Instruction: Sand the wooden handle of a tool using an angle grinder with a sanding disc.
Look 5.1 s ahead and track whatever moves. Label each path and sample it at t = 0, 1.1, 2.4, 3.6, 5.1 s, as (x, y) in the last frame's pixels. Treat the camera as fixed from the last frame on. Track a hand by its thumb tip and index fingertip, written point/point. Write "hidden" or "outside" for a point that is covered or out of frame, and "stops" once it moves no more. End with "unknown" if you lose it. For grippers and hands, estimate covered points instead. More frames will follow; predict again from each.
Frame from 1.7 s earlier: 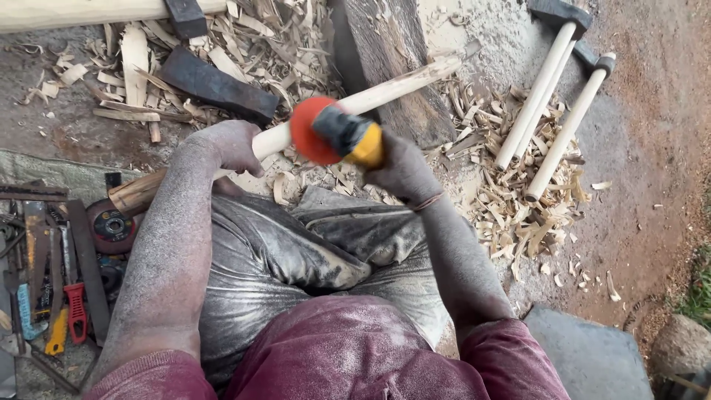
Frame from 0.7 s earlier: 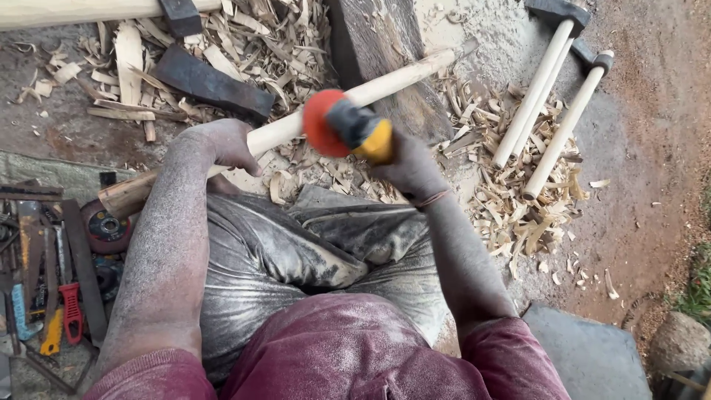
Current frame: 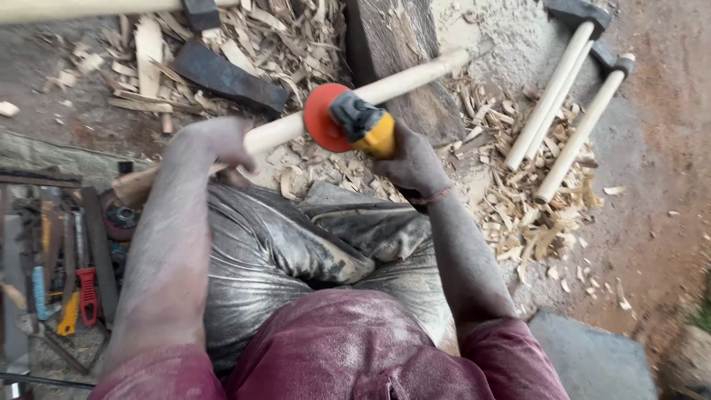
yellow angle grinder with orange sanding disc: (370, 129) (397, 133) (373, 134) (420, 121) (378, 133)
long pale wooden handle with a brown end: (289, 128) (305, 133) (297, 127) (311, 124) (298, 129)
left hand: (249, 179)/(249, 155) (256, 178)/(256, 152) (261, 179)/(257, 153) (242, 173)/(232, 151) (239, 178)/(231, 148)
right hand: (375, 166)/(381, 128) (396, 171)/(405, 133) (378, 170)/(388, 130) (415, 154)/(423, 122) (383, 169)/(393, 138)

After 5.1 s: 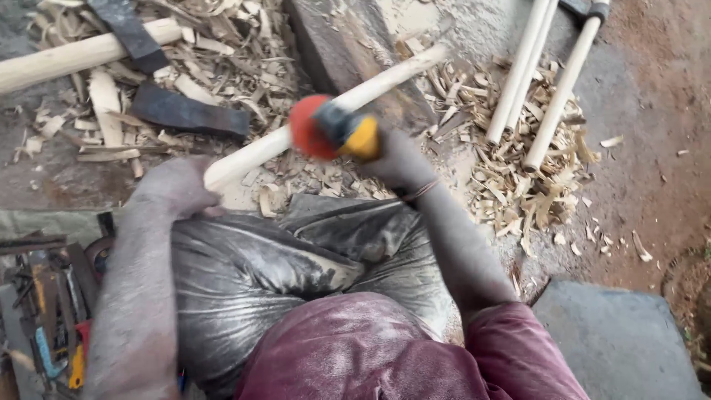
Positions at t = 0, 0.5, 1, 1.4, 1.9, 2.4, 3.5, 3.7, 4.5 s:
yellow angle grinder with orange sanding disc: (353, 134) (393, 114) (420, 104) (367, 125) (340, 142) (391, 111) (422, 91) (397, 101) (361, 129)
long pale wooden handle with a brown end: (272, 144) (267, 154) (267, 151) (259, 154) (249, 155) (257, 152) (251, 150) stops
left hand: (220, 204)/(209, 175) (227, 215)/(211, 178) (230, 217)/(213, 181) (207, 221)/(215, 187) (207, 219)/(204, 184) (226, 220)/(196, 187) (222, 222)/(196, 185) (216, 214)/(201, 174) (203, 222)/(197, 178)
right hand: (363, 170)/(370, 137) (393, 150)/(400, 115) (410, 138)/(425, 110) (374, 164)/(381, 132) (358, 176)/(362, 134) (390, 143)/(405, 120) (410, 123)/(428, 101) (394, 136)/(409, 105) (366, 159)/(378, 122)

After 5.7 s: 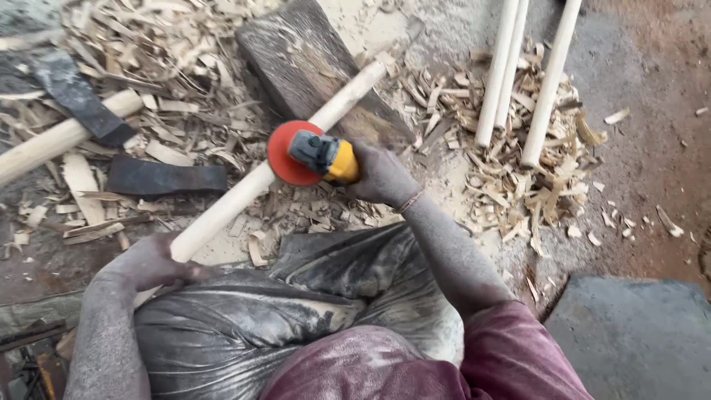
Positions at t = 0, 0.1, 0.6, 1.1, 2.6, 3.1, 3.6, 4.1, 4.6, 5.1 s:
yellow angle grinder with orange sanding disc: (334, 159) (346, 141) (319, 163) (362, 125) (350, 133) (330, 160) (341, 145) (359, 120) (390, 106) (364, 118)
left hand: (212, 275)/(197, 243) (211, 278)/(191, 243) (211, 268)/(187, 230) (211, 260)/(193, 228) (213, 263)/(198, 235) (208, 265)/(202, 232) (216, 262)/(201, 234) (217, 265)/(209, 234) (218, 257)/(209, 232) (215, 258)/(203, 234)
right hand: (342, 184)/(350, 144) (348, 177)/(355, 133) (330, 192)/(336, 154) (363, 158)/(374, 126) (350, 169)/(360, 126) (341, 196)/(342, 157) (339, 169)/(353, 134) (364, 154)/(369, 117) (390, 138)/(399, 105) (356, 150)/(375, 115)

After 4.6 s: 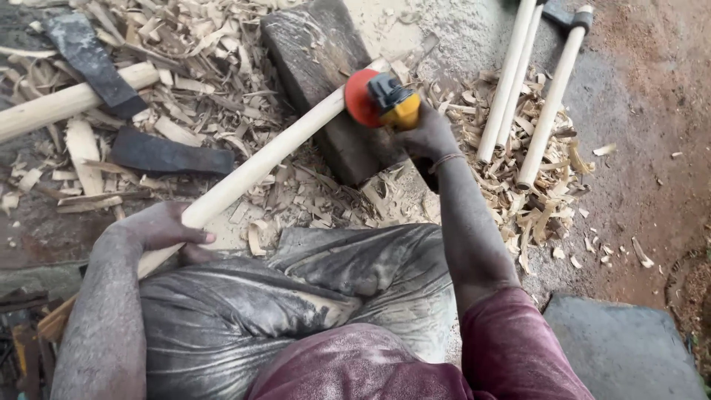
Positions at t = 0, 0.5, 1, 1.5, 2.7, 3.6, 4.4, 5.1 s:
yellow angle grinder with orange sanding disc: (399, 108) (373, 117) (331, 160) (336, 145) (355, 123) (420, 123) (392, 125) (397, 119)
long pale wooden handle with a brown end: (224, 193) (226, 191) (223, 197) (219, 189) (210, 194) (216, 198) stops
left hand: (213, 242)/(204, 216) (210, 243)/(198, 217) (212, 252)/(203, 221) (209, 235)/(205, 207) (200, 243)/(198, 213) (217, 229)/(203, 201) (221, 230)/(208, 213) (222, 235)/(218, 206)
right hand: (395, 139)/(407, 108) (363, 147)/(384, 116) (345, 189)/(342, 150) (335, 178)/(347, 141) (354, 156)/(358, 119) (410, 156)/(424, 113) (390, 163)/(399, 121) (394, 155)/(404, 121)

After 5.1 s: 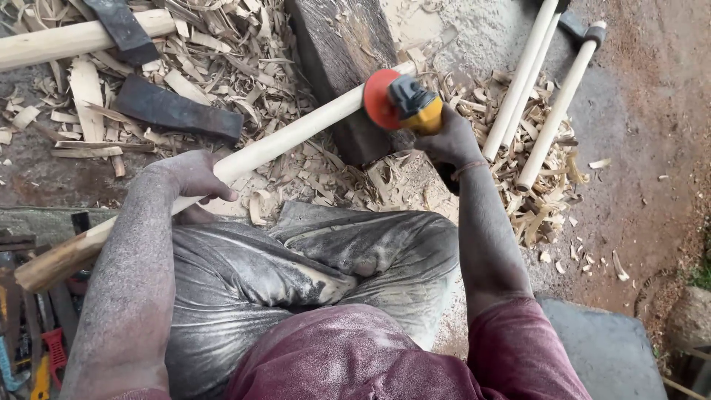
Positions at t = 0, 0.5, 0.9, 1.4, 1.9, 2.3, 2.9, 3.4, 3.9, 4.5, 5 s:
yellow angle grinder with orange sanding disc: (420, 110) (400, 109) (354, 141) (386, 119) (418, 102) (382, 122) (396, 118) (378, 126) (384, 129) (375, 131) (408, 113)
long pale wooden handle with a brown end: (230, 168) (228, 168) (231, 167) (227, 166) (224, 165) (216, 170) (214, 173) (209, 176) stops
left hand: (235, 200)/(231, 172) (237, 206)/(237, 165) (241, 198)/(234, 168) (238, 194)/(229, 172) (234, 198)/(229, 164) (227, 199)/(226, 175) (204, 191)/(202, 174) (215, 204)/(205, 179) (220, 205)/(211, 180) (226, 210)/(210, 171) (224, 203)/(215, 176)
right hand: (413, 145)/(426, 113) (391, 142)/(408, 107) (364, 176)/(367, 136) (385, 150)/(401, 113) (408, 133)/(420, 104) (378, 155)/(391, 114) (397, 158)/(406, 121) (381, 160)/(390, 124) (379, 161)/(397, 122) (377, 159)/(390, 130) (404, 147)/(416, 114)

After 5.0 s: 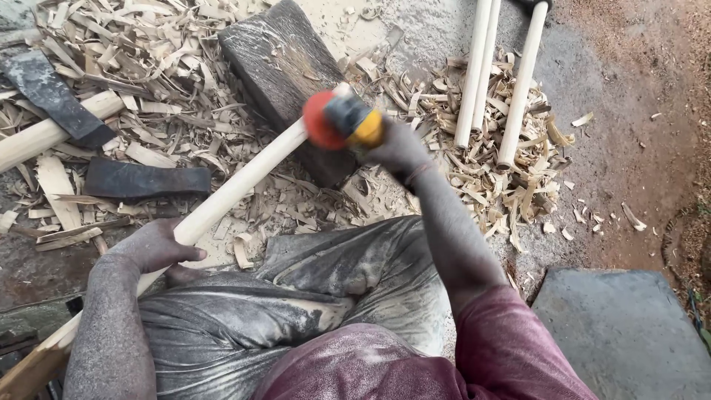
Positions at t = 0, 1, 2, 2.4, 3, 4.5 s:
yellow angle grinder with orange sanding disc: (362, 126) (375, 115) (335, 155) (357, 129) (333, 152) (369, 125)
left hand: (203, 256)/(192, 231) (210, 262)/(185, 233) (200, 250)/(179, 233) (195, 247)/(180, 205) (204, 260)/(190, 237) (204, 266)/(198, 241)
right hand: (366, 160)/(371, 124) (366, 149)/(370, 120) (349, 187)/(350, 150) (354, 159)/(364, 122) (331, 186)/(335, 156) (364, 154)/(373, 118)

